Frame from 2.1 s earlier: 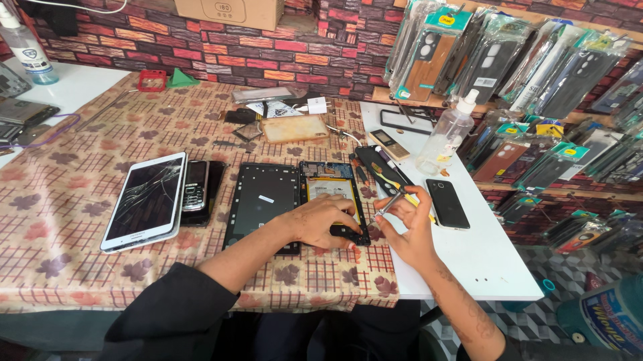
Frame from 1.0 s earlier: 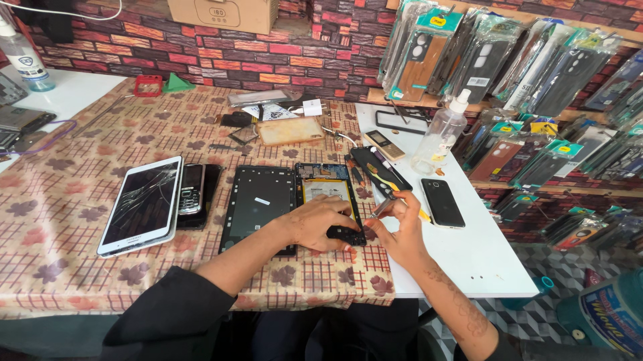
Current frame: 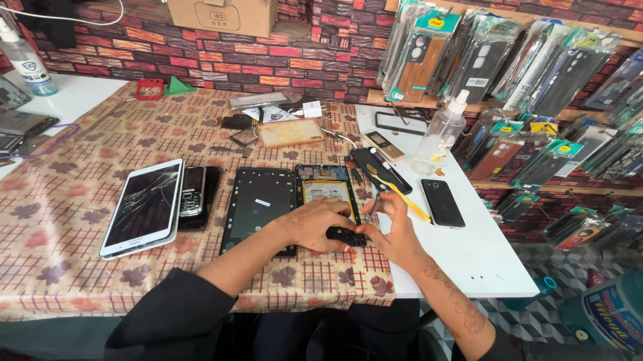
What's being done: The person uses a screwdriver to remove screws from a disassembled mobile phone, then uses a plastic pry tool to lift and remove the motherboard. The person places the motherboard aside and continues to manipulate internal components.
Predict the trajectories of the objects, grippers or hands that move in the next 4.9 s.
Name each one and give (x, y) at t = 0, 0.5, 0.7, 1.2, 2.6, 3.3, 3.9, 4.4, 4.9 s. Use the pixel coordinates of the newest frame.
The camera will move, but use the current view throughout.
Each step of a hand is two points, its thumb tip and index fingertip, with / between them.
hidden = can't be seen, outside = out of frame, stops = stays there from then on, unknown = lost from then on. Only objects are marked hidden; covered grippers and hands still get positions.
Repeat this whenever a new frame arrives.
small silver precision screwdriver: (375, 207) (379, 208) (380, 204) (382, 205) (379, 205) (379, 203) (380, 204) (375, 200) (335, 171)
left hand: (344, 254)/(354, 233) (343, 253)/(355, 233) (342, 253)/(355, 233) (342, 254)/(355, 233) (340, 254)/(353, 234) (341, 255)/(354, 232) (342, 253)/(351, 232) (297, 202)/(296, 180) (287, 203)/(283, 174)
right hand: (362, 227)/(384, 195) (366, 219)/(391, 191) (370, 216)/(393, 188) (368, 216)/(393, 188) (372, 219)/(391, 193) (374, 216)/(396, 189) (368, 216)/(390, 190) (364, 214)/(379, 185) (321, 192)/(340, 157)

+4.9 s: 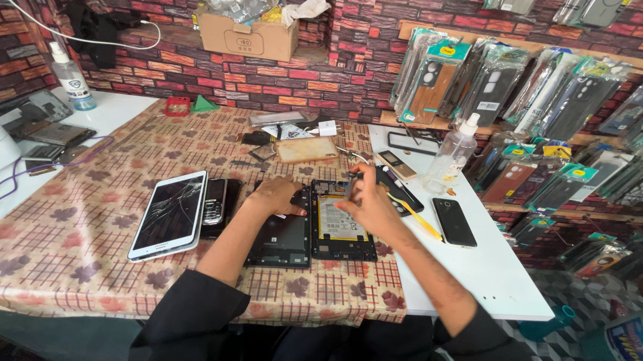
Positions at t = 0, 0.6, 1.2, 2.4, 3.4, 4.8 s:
small silver precision screwdriver: (352, 187) (326, 208) (324, 209) (341, 191) (355, 216) (379, 232)
right hand: (338, 206)/(357, 174) (315, 217)/(337, 203) (315, 218)/(334, 205) (335, 198)/(353, 172) (354, 225)/(349, 193) (373, 244)/(391, 214)

